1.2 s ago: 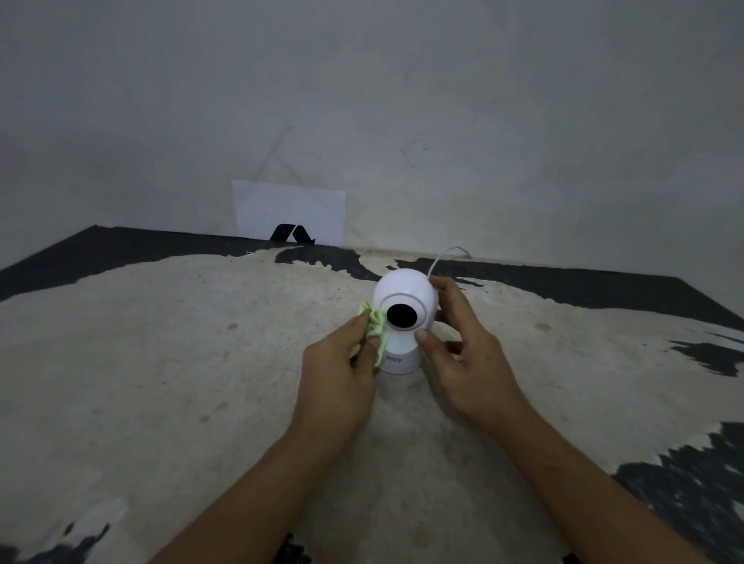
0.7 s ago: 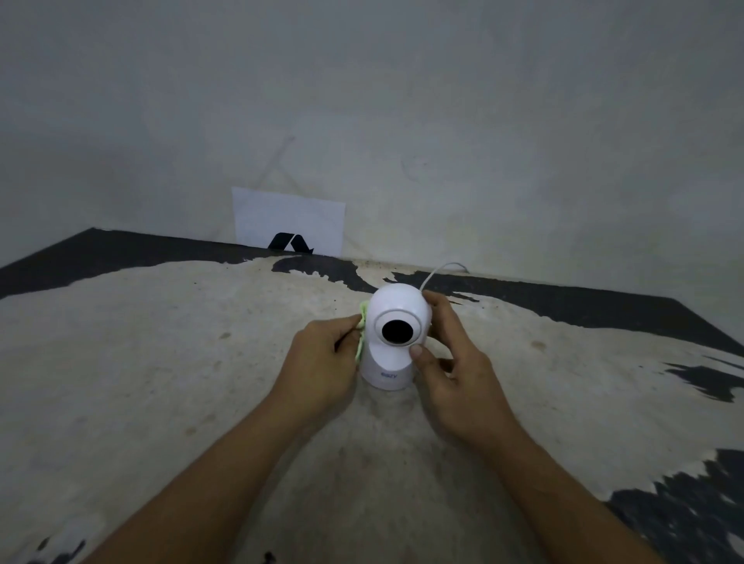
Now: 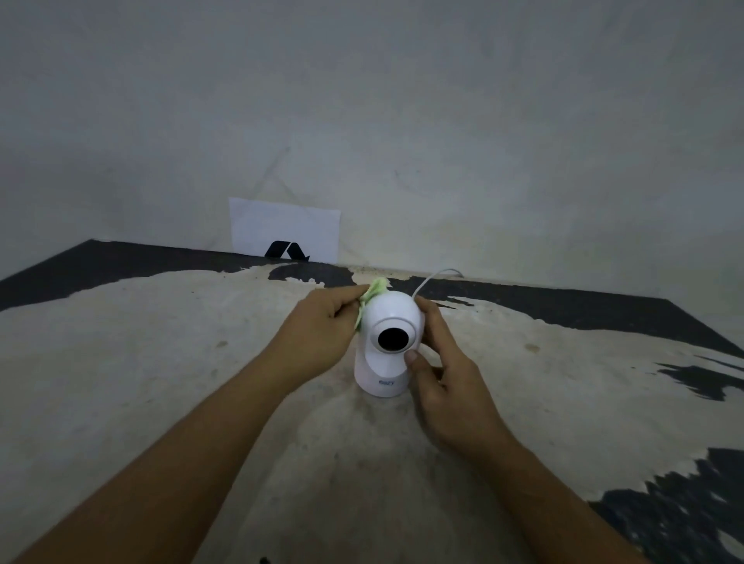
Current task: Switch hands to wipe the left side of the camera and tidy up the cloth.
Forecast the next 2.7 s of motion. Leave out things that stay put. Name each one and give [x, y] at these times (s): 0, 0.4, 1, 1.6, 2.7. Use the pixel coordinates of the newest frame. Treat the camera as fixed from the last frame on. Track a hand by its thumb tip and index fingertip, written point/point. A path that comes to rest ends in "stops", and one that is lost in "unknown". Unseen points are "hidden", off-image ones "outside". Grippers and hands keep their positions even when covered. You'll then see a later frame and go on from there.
light green cloth: [372, 293] [386, 299] [386, 392] [503, 411] [510, 385]
left hand: [357, 306]/[383, 288] [367, 322]/[376, 282] [377, 401]/[379, 366] [528, 451]/[506, 402] [516, 392]/[496, 358]
right hand: [405, 351]/[417, 300] [404, 350]/[417, 298] [420, 360]/[428, 307] [520, 436]/[517, 402] [535, 389]/[537, 355]

